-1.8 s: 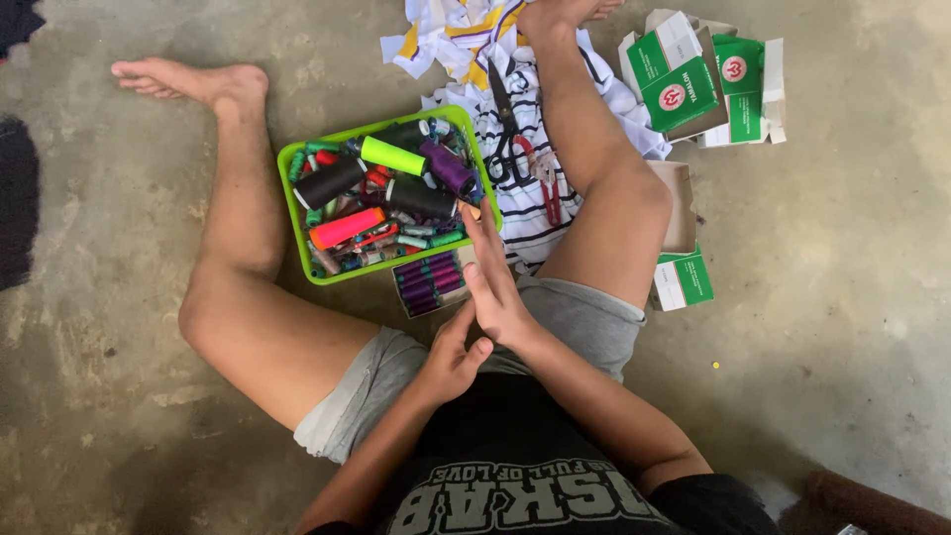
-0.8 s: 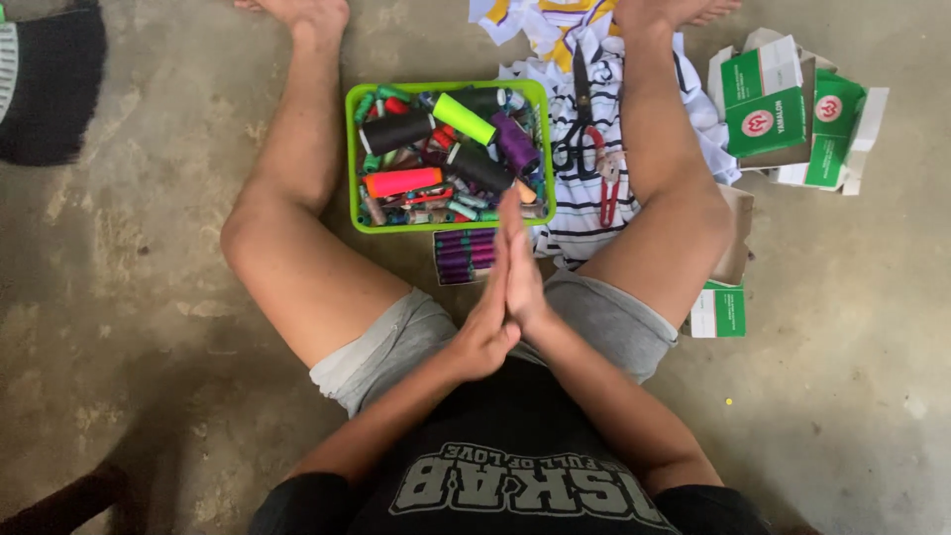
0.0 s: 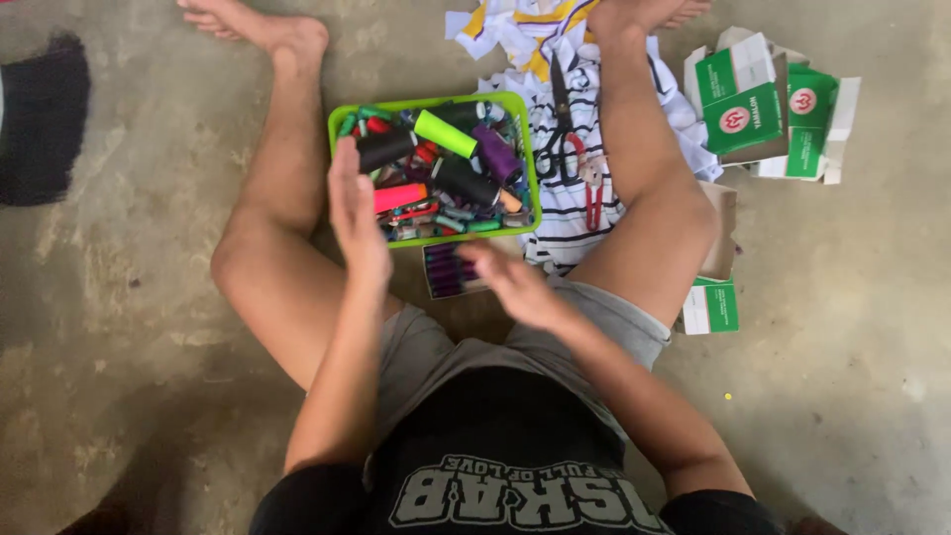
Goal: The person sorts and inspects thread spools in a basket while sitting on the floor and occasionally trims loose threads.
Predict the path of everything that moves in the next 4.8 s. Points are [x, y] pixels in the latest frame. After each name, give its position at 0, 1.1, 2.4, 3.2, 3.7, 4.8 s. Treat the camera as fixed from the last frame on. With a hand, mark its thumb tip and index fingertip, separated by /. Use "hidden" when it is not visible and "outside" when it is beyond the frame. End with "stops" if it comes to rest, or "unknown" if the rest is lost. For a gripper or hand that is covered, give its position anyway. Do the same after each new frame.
black thread cone: [385, 147] [385, 147] [378, 153] [376, 165] [401, 163] [362, 168]
black thread cone with white core: [465, 181] [465, 181] [465, 181] [465, 181] [465, 181] [442, 140]
left hand: [363, 178]/[343, 143] [384, 217]/[376, 189] [366, 173]/[351, 148] [378, 179]/[359, 153] [423, 156]/[418, 150] [401, 213]/[393, 200]
right hand: [480, 257]/[457, 251] [484, 211]/[493, 182] [523, 224]/[524, 214] [521, 226]/[521, 217] [518, 230]/[516, 222] [448, 171]/[472, 154]

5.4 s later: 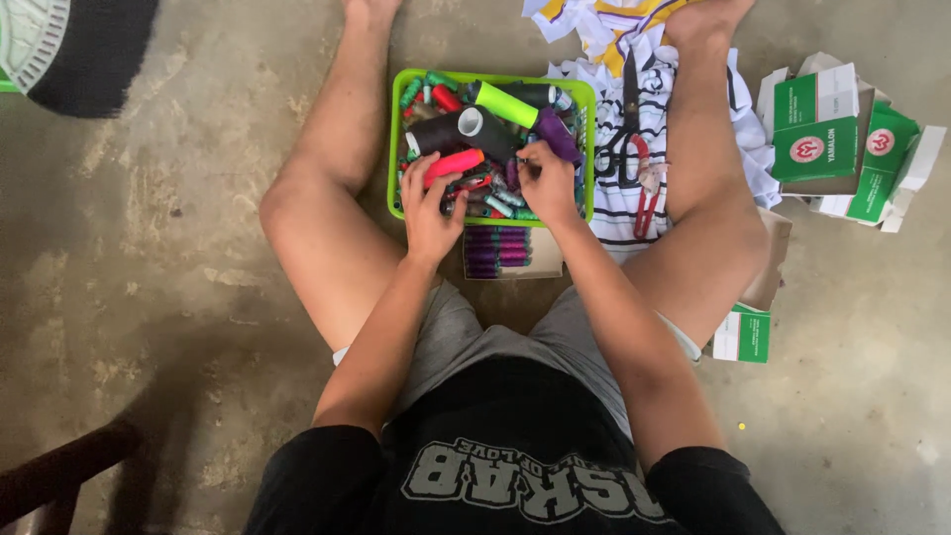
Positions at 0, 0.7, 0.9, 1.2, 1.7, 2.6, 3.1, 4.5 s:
small magenta thread spool: hidden hidden [529, 175] [543, 173] [548, 177] [583, 179] [616, 192] [600, 229]
left hand: [463, 189]/[460, 176] [461, 192]/[458, 179] [461, 189]/[460, 179] [463, 189]/[460, 180] [536, 197]/[517, 143] [512, 158]/[516, 150] [545, 197]/[537, 142] [603, 253]/[621, 210]
right hand: [525, 161]/[522, 152] [508, 171]/[517, 163] [520, 170]/[528, 165] [545, 180]/[545, 165] [552, 185]/[561, 170] [602, 184]/[603, 182] [637, 198]/[630, 183] [611, 252]/[622, 230]

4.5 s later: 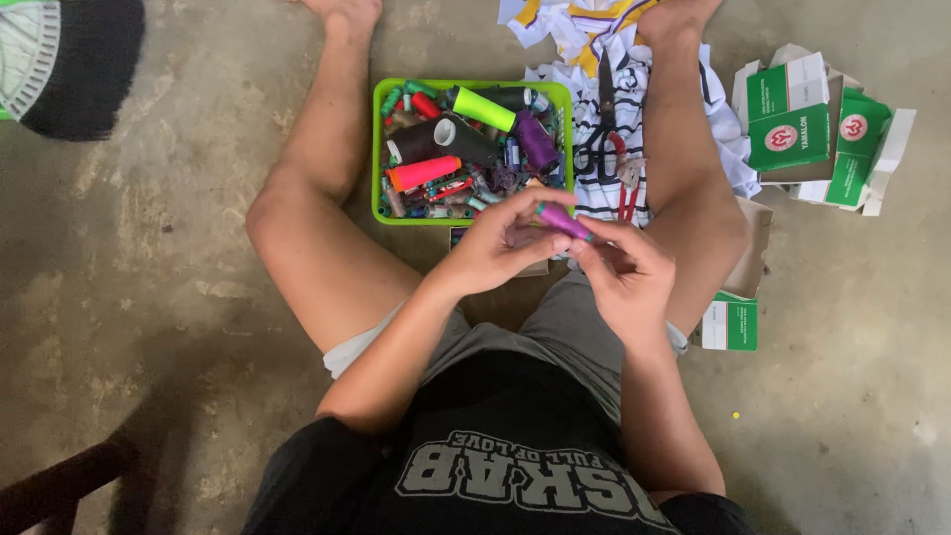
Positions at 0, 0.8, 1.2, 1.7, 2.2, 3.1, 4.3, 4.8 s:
small magenta thread spool: [563, 220] [572, 229] [563, 252] [580, 222] [558, 234] [546, 235] [545, 220] [533, 228]
left hand: [565, 242]/[580, 201] [550, 234]/[554, 243] [553, 253]/[550, 263] [559, 245]/[561, 255] [535, 241]/[538, 254] [539, 247]/[536, 253] [530, 254]/[536, 246] [531, 239]/[540, 215]
right hand: [577, 242]/[585, 220] [585, 236]/[586, 225] [582, 253]/[568, 247] [599, 229]/[587, 230] [584, 235]/[571, 229] [552, 240]/[550, 233] [565, 227]/[559, 222] [552, 234]/[549, 220]

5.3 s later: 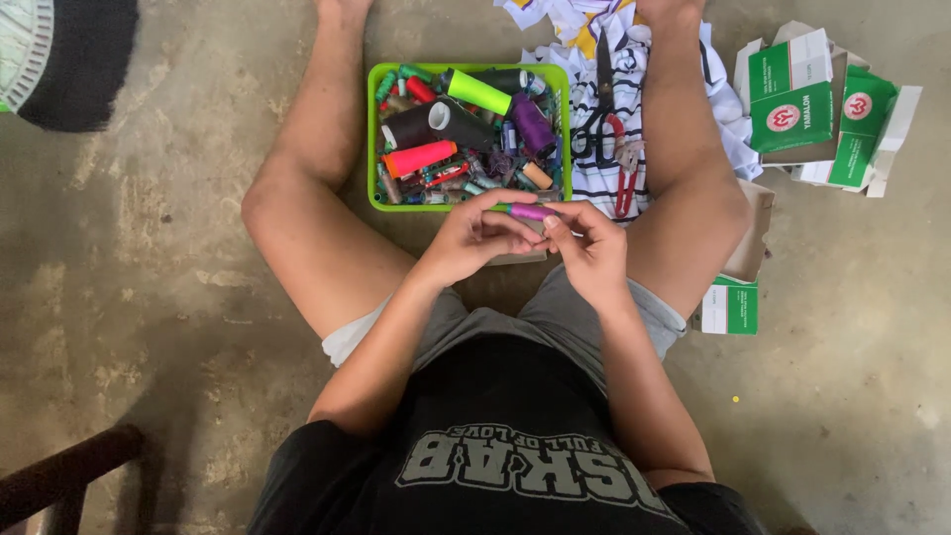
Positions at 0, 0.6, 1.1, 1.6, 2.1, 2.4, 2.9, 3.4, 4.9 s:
small magenta thread spool: [529, 211] [520, 217] [520, 218] [515, 208] [514, 197] [517, 202] [520, 206] [523, 208] [523, 218]
red thread snips: [626, 187] [626, 187] [626, 187] [625, 178] [634, 194] [594, 243] [558, 229] [555, 233] [551, 248]
left hand: [526, 243]/[538, 199] [518, 231]/[528, 205] [515, 235]/[529, 209] [510, 227]/[518, 196] [510, 220]/[516, 185] [512, 225]/[520, 190] [519, 228]/[527, 195] [527, 227]/[532, 198] [521, 243]/[530, 206]
right hand: [551, 217]/[547, 203] [541, 220]/[536, 210] [545, 219]/[537, 212] [613, 192]/[629, 176] [626, 198]/[629, 197] [598, 224]/[581, 247] [563, 216]/[560, 251] [558, 215]/[560, 250] [544, 222]/[536, 211]

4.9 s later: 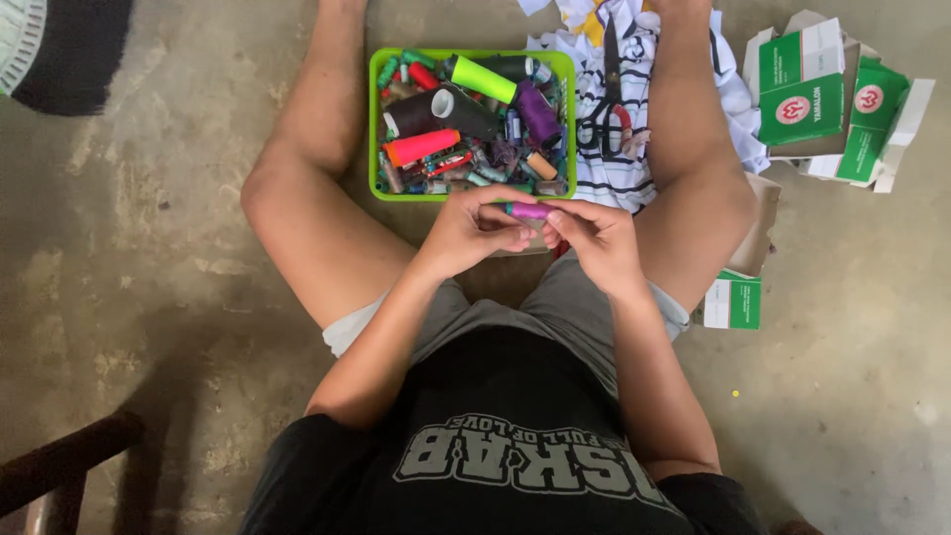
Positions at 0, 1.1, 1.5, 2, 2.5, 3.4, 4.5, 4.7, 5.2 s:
black thread cone with white core: [464, 113] [464, 113] [464, 113] [464, 113] [464, 113] [464, 113] [454, 108] [486, 97] [475, 120]
left hand: [527, 236]/[536, 199] [477, 218]/[482, 211] [505, 232]/[512, 220] [492, 222]/[497, 205] [509, 226]/[502, 202] [491, 203]/[489, 200] [458, 186]/[461, 199] [456, 182]/[458, 198] [380, 105]/[349, 69]
right hand: [550, 215]/[542, 203] [507, 231]/[517, 226] [510, 231]/[501, 229] [529, 166]/[521, 175] [530, 192]/[555, 168] [540, 257]/[541, 247] [462, 137]/[479, 101] [478, 125]/[500, 105] [483, 140]/[484, 104]

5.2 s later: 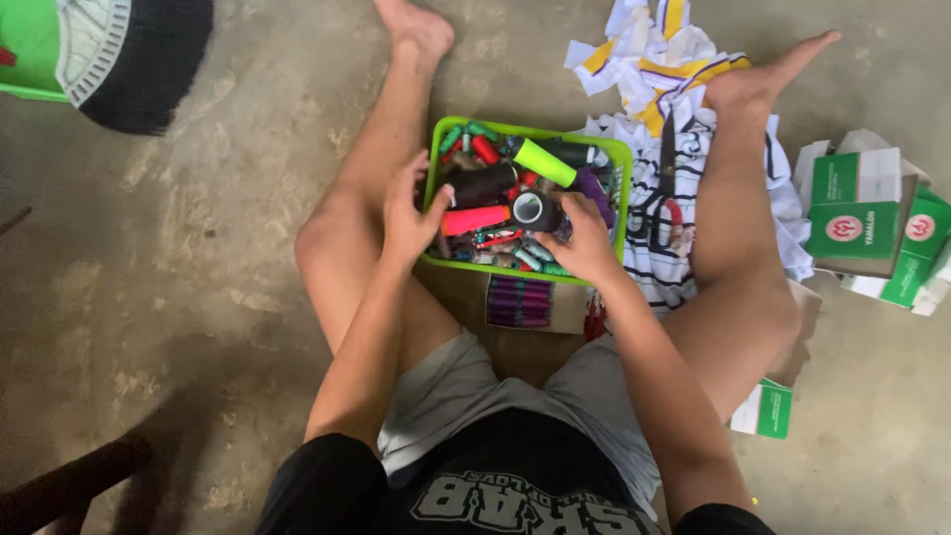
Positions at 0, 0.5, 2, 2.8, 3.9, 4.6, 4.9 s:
black thread cone: [480, 184] [478, 184] [461, 186] [458, 185] [461, 187] stops
black thread cone with white core: [536, 213] [511, 225] [513, 241] stops
small dark purple thread spool: hidden hidden hidden hidden hidden [520, 149] [539, 159]
left hand: [447, 188]/[423, 152] [469, 203]/[453, 166] [444, 195]/[431, 171] [436, 186]/[419, 167] [435, 185]/[427, 164] [440, 184]/[430, 163] [445, 187]/[427, 161]
right hand: [541, 230]/[547, 198] [525, 242]/[522, 206] [554, 189]/[571, 154] [521, 166]/[528, 152] [515, 159]/[508, 145] [529, 158]/[533, 149] [548, 177]/[553, 167]

